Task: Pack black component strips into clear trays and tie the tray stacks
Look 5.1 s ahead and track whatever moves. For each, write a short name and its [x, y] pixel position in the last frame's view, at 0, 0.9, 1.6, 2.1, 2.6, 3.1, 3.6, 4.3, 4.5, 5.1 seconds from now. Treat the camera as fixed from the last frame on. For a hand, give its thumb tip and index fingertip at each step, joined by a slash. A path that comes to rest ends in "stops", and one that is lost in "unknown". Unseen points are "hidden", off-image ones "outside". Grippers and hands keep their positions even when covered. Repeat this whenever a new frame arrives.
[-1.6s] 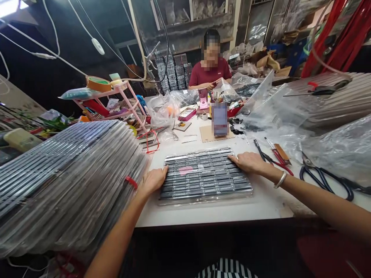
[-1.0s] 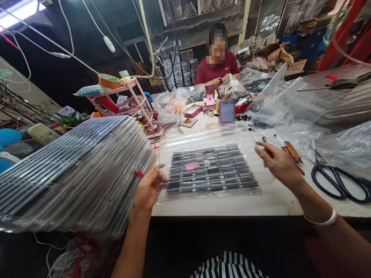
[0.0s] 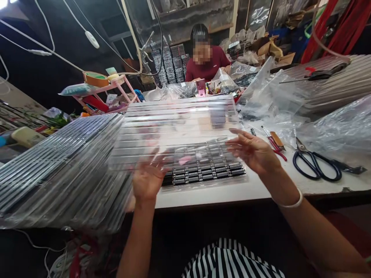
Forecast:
clear ribbed plastic tray: [177, 133] [53, 149] [57, 141] stops
pink paper slip: [185, 160] [185, 160] [185, 160] [185, 160] [185, 160] [186, 158] [182, 150] [205, 139] [220, 132] [220, 127]
left hand: [143, 156]/[160, 150] [48, 155]/[74, 143] [184, 145]/[187, 145] [186, 147]/[187, 147] [181, 153]/[182, 153] [183, 161]/[182, 163] [178, 150]/[178, 153] [206, 137]/[205, 140] [225, 132]/[221, 133] [221, 126]/[216, 125]
right hand: [237, 137]/[231, 132] [224, 137]/[223, 138] [225, 136]/[222, 137] [222, 136]/[223, 137] [219, 138]/[218, 140] [217, 135]/[215, 137] [210, 142]/[209, 143] [209, 139]/[208, 141] [221, 135]/[219, 137] [276, 140]/[274, 143]

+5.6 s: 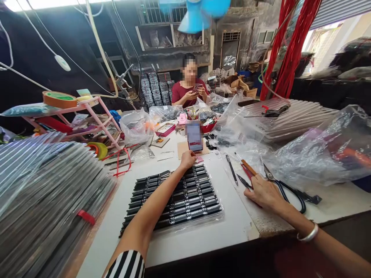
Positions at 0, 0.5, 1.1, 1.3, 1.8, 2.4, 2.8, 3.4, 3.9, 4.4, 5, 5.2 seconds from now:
red-handled pliers: [248, 185] [211, 162] stops
left hand: [197, 158]/[196, 157] [199, 152]/[199, 155] [159, 175]/[161, 172] [161, 178]/[164, 175] [158, 177]/[163, 173] [163, 191]/[164, 181] [165, 186]/[165, 182] [161, 186]/[163, 180] [157, 182]/[162, 181] [159, 179]/[164, 177] [155, 176]/[161, 171] [151, 186]/[153, 178]
right hand: [248, 187]/[252, 189] [212, 165]/[214, 162] [182, 170]/[182, 172] [177, 173]/[178, 173] [176, 175]/[175, 171] [176, 172]/[174, 171] [180, 170]/[176, 170] [180, 174]/[177, 176] [182, 176]/[181, 178] [182, 188]/[179, 191] [184, 185]/[182, 187] [184, 184]/[182, 186]

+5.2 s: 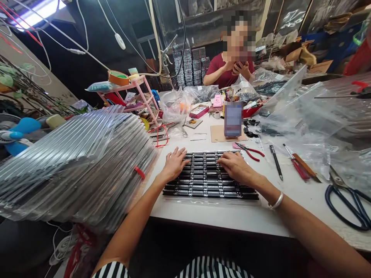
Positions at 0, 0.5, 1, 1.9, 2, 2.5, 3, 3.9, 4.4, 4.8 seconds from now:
left hand: [188, 159]/[189, 153] [198, 166]/[194, 157] [199, 164]/[196, 155] [176, 189]/[174, 174] [176, 189]/[174, 174] [177, 189]/[174, 173] [176, 188]/[174, 173] [174, 162]/[175, 159] stops
right hand: [221, 163]/[217, 166] [220, 163]/[217, 166] [221, 164]/[217, 167] [215, 172]/[211, 169] [216, 170]/[211, 168] [214, 170]/[213, 173] [215, 167]/[212, 169] [231, 173]/[230, 174] [228, 172]/[227, 172] [232, 171]/[226, 172]

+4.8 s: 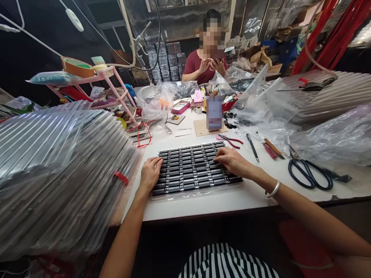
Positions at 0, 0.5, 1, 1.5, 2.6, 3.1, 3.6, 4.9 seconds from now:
left hand: [162, 160]/[163, 158] [213, 173]/[211, 161] [225, 167]/[219, 156] unknown
right hand: [219, 160]/[213, 162] [231, 158]/[232, 159] [230, 151]/[230, 153] [228, 151]/[228, 151] [247, 170]/[233, 170] [236, 170]/[234, 169] [240, 168]/[232, 171] [243, 175]/[236, 169]

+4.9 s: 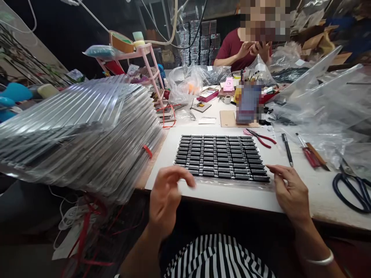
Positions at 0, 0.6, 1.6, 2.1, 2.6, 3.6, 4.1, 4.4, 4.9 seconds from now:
clear ribbed plastic tray: [72, 108] [72, 108] [72, 108] [55, 119] [222, 159] [213, 164] [217, 169] [219, 170] [217, 189]
clear ribbed plastic tray: [219, 159] [215, 168] [216, 167] [215, 167] [215, 167] [215, 167] [217, 173] [218, 174] [218, 193]
batch of black component strips: [219, 158] [215, 165] [217, 166] [215, 165] [215, 165] [215, 165] [217, 169] [219, 171] [217, 190]
left hand: [172, 186]/[183, 180] [169, 171]/[167, 164] [173, 169]/[172, 160] [78, 108]/[108, 105] [154, 160]/[154, 149] [178, 159]/[177, 150] [176, 171]/[177, 159] [174, 172]/[177, 161] [158, 188]/[173, 173]
right hand: [275, 174]/[267, 167] [272, 184]/[267, 175] [259, 180]/[259, 170] [273, 179]/[267, 171] [305, 165]/[287, 150] [254, 159]/[247, 150] [257, 163]/[250, 155] [256, 166]/[250, 156] [284, 189]/[261, 174]

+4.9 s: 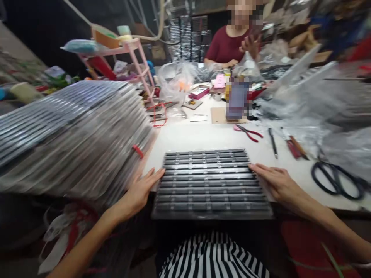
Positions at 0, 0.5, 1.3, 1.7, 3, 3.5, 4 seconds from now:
clear ribbed plastic tray: [209, 184] [204, 184] [207, 172] [206, 173] [206, 169] stops
clear ribbed plastic tray: [209, 187] [204, 189] [207, 169] [206, 169] hidden hidden hidden
batch of black component strips: [209, 185] [204, 186] [207, 170] [207, 170] [206, 167] stops
left hand: [149, 187]/[165, 171] [151, 178]/[156, 168] [162, 163]/[163, 155] [157, 168]/[162, 160] [150, 168]/[153, 162] [180, 183]/[174, 160] [200, 194]/[194, 165]
right hand: [269, 179]/[249, 167] [286, 186]/[271, 173] [249, 163]/[252, 158] [246, 165]/[249, 158] unknown

